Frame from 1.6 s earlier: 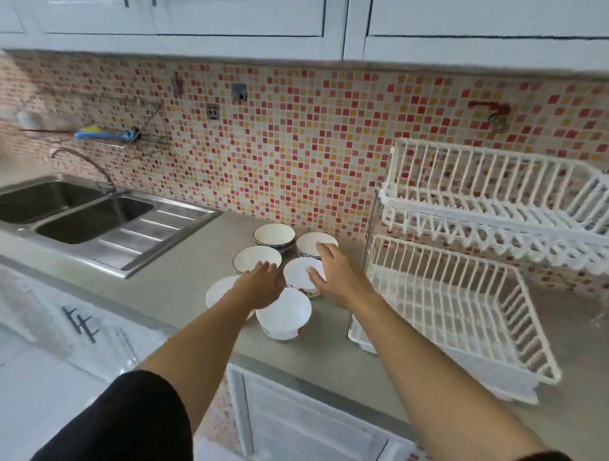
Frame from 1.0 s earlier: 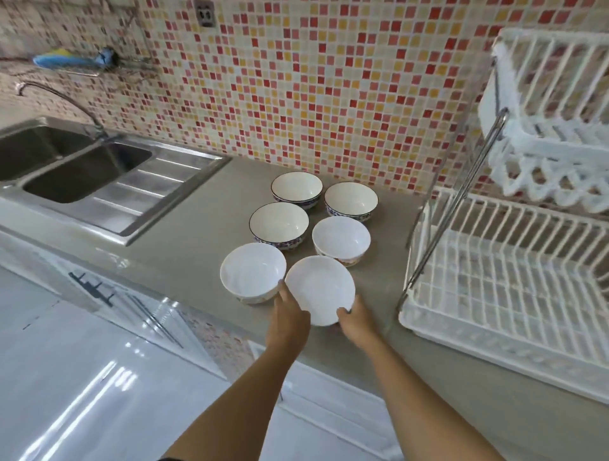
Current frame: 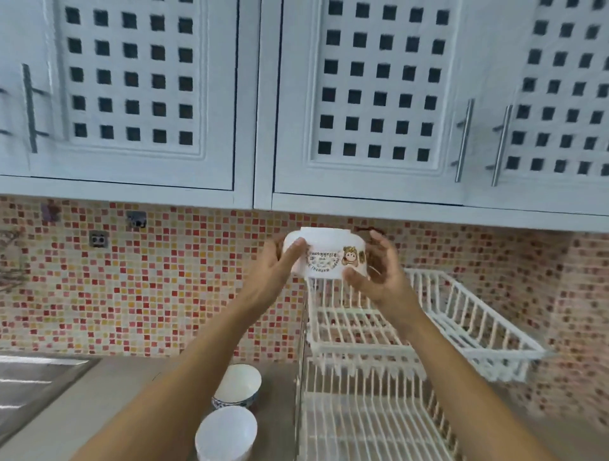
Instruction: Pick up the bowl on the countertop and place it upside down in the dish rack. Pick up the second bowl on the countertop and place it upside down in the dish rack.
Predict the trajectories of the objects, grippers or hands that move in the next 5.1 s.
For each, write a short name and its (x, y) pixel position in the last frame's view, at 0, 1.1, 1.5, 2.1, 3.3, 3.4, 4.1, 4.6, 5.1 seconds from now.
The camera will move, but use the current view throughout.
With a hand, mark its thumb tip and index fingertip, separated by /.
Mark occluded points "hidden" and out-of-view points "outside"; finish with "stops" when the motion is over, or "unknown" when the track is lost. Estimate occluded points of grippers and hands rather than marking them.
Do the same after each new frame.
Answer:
white bowl with cartoon and round lettering: (326, 253) (357, 310) (351, 317) (351, 317) (351, 317) (351, 317) (351, 317) hidden hidden
white bowl with colorful bear print: outside outside outside outside (286, 249) (324, 251) (368, 293) (343, 313) (345, 309)
left hand: (302, 238)/(297, 240) (355, 283)/(341, 297) (314, 254)/(301, 248) (108, 450)/(95, 456) (246, 249)/(256, 255) (280, 235)/(292, 245) (352, 265)/(334, 278) (334, 278)/(314, 287) (305, 265)/(288, 261)
right hand: (344, 271)/(364, 232) (371, 332)/(364, 291) (341, 283)/(342, 254) (168, 443)/(187, 428) (309, 261)/(322, 238) (344, 262)/(352, 231) (379, 313)/(376, 275) (359, 329)/(357, 287) (330, 284)/(338, 262)

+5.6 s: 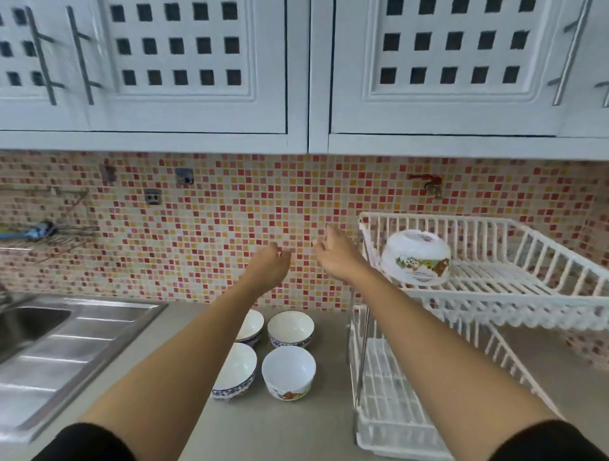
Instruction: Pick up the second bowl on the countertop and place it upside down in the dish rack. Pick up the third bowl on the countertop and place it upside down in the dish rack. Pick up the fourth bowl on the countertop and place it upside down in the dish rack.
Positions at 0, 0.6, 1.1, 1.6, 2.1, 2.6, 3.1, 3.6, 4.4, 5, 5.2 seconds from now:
white bowl with cartoon and round lettering: (288, 372) (288, 372) (288, 368) (281, 343) (400, 218) (451, 238) (423, 259) (419, 258) (409, 259) stops
left hand: (292, 245)/(282, 241) (267, 369)/(260, 374) (269, 392)/(259, 386) (256, 346)/(258, 333) (346, 208)/(353, 214) (424, 211)/(426, 219) (415, 226)/(402, 234) (397, 216)/(386, 217) (231, 331)/(224, 326) (202, 381)/(188, 365) (193, 390)/(195, 379)
right hand: (314, 238)/(327, 220) (311, 350)/(324, 345) (312, 380)/(312, 360) (307, 311)/(316, 335) (399, 230)/(403, 212) (459, 270)/(466, 213) (442, 294)/(440, 225) (445, 272)/(447, 212) (254, 327)/(259, 300) (250, 374)/(258, 357) (254, 374)/(256, 363)

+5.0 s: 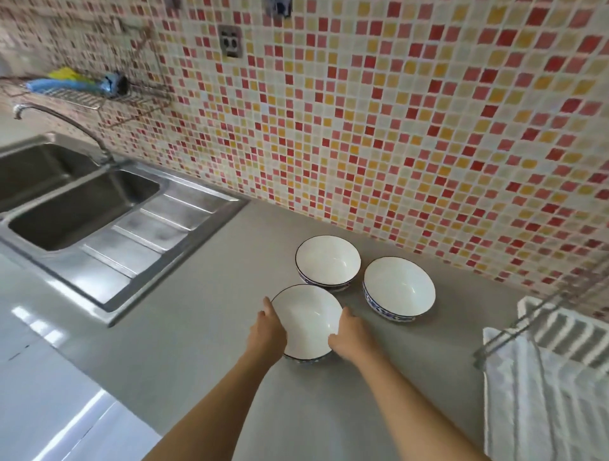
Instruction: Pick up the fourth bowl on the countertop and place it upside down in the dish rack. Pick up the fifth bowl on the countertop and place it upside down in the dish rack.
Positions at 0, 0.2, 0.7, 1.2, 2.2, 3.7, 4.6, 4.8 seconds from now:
blue floral ceramic bowl: (305, 322) (306, 321) (293, 412) hidden hidden outside stops
left hand: (274, 326)/(261, 296) (263, 333)/(267, 317) (268, 296)/(257, 268) unknown
right hand: (334, 335)/(348, 310) (340, 335)/(344, 318) (347, 311)/(367, 300) unknown

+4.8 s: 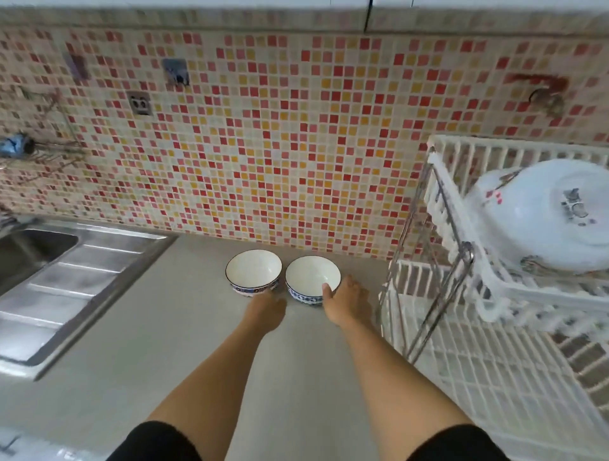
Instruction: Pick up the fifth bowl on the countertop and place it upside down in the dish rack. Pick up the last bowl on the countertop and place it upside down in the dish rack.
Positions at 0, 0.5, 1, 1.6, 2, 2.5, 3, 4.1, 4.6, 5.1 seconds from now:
blue floral ceramic bowl: (312, 279) (313, 288) (308, 297) (302, 230) (474, 77) outside outside outside stops
left hand: (280, 297)/(273, 300) (296, 287)/(284, 285) (275, 298)/(269, 270) (204, 188)/(235, 200) (376, 3)/(396, 13) outside outside outside (519, 133)/(478, 96) (263, 230)/(250, 203)
right hand: (326, 282)/(346, 279) (328, 285)/(340, 292) (329, 308)/(332, 291) (358, 217)/(352, 226) outside outside outside outside (588, 136)/(591, 89) (302, 221)/(325, 186)

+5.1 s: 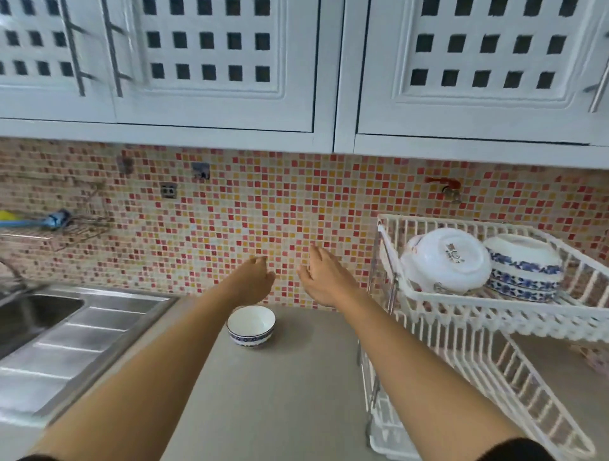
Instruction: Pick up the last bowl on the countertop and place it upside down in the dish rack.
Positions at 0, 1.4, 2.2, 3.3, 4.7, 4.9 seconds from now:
blue patterned ceramic bowl: (251, 325) (248, 319) (268, 268) (607, 234) (548, 269) (557, 267)
left hand: (271, 271)/(260, 256) (225, 331)/(216, 312) (245, 271)/(232, 249) (597, 264)/(533, 217) (540, 299)/(525, 229) (579, 301)/(531, 228)
right hand: (296, 264)/(309, 244) (269, 322)/(272, 317) (291, 259)/(309, 253) outside (567, 306)/(563, 228) (571, 307)/(564, 229)

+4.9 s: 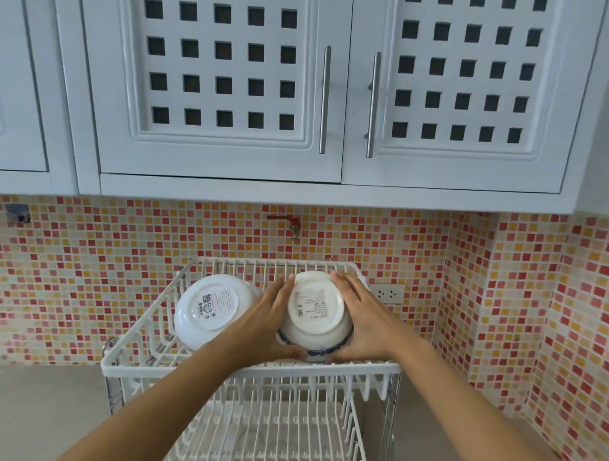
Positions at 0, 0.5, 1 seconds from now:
blue patterned ceramic bowl: (315, 315) (315, 312) (301, 316)
left hand: (315, 357)/(295, 271) (310, 349)/(294, 272) (275, 331)/(269, 296)
right hand: (323, 362)/(331, 269) (322, 356)/(333, 270) (315, 321)/(329, 287)

